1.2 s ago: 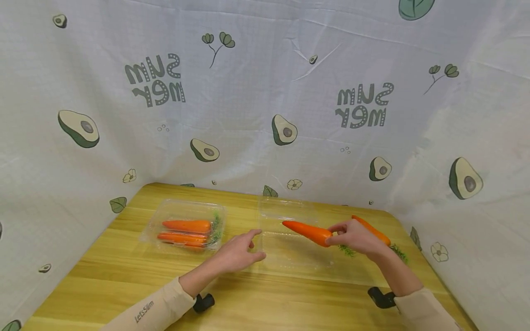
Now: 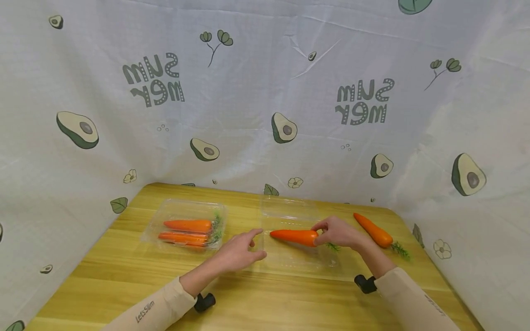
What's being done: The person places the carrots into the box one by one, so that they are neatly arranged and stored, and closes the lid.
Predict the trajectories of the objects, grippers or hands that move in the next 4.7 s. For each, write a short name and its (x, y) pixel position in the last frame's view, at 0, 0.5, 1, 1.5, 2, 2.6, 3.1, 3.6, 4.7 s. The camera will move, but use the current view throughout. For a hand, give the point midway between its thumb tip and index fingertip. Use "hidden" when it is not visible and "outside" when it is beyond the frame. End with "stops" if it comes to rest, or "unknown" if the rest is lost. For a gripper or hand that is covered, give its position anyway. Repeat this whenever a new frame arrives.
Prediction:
right hand: (322, 240) (318, 240) (317, 238) (319, 235) (322, 230) (342, 222) (357, 220) (369, 220) (392, 226)

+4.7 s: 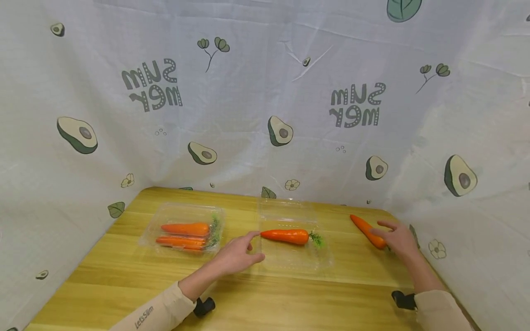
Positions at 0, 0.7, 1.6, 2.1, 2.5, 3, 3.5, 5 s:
orange carrot: (371, 234) (373, 228) (370, 227) (371, 229) (370, 228) (371, 228) (366, 224) (343, 205)
right hand: (387, 226) (393, 229) (392, 236) (392, 237) (391, 237) (391, 237) (385, 231) (356, 222)

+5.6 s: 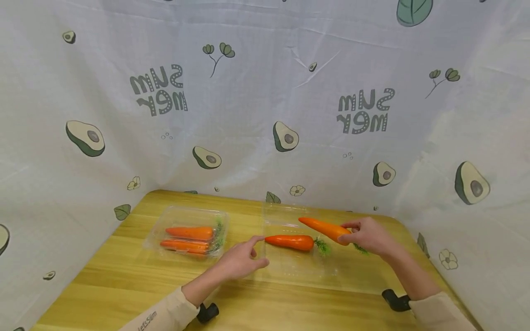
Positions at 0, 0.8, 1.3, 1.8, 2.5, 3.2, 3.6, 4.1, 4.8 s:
orange carrot: (330, 231) (308, 242) (300, 245) (294, 250) (293, 252) (292, 255) stops
left hand: (277, 251) (277, 251) (277, 251) (277, 251) (277, 250) (277, 250) (278, 249) (278, 247) (281, 224)
right hand: (349, 236) (330, 245) (322, 250) (316, 253) (316, 254) (320, 264) (321, 263) (315, 254) (326, 226)

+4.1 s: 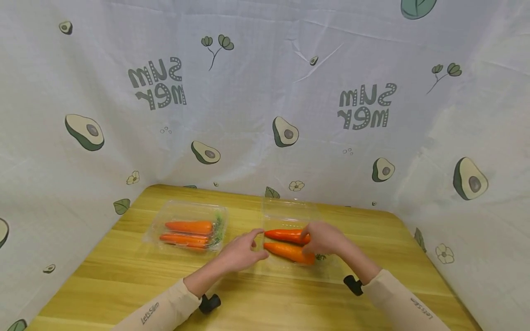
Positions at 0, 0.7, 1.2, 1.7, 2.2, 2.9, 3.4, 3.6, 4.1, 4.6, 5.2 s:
left hand: (277, 242) (280, 219) (276, 213) (273, 211) (273, 215) (275, 214) (276, 213) (275, 213) (275, 208) (274, 201) (275, 199)
right hand: (313, 250) (325, 223) (333, 218) (335, 219) (332, 222) (331, 222) (333, 219) (333, 218) (335, 215) stops

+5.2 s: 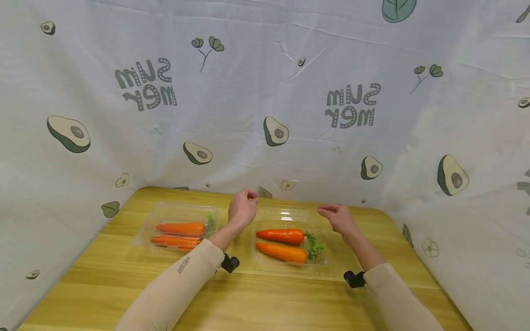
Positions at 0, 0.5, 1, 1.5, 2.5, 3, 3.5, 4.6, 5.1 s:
left hand: (266, 198) (266, 203) (266, 213) (266, 221) (263, 228) (265, 235) (264, 240) (268, 261) (268, 262)
right hand: (329, 211) (330, 213) (331, 221) (332, 225) (333, 233) (334, 238) (337, 243) (335, 259) (334, 261)

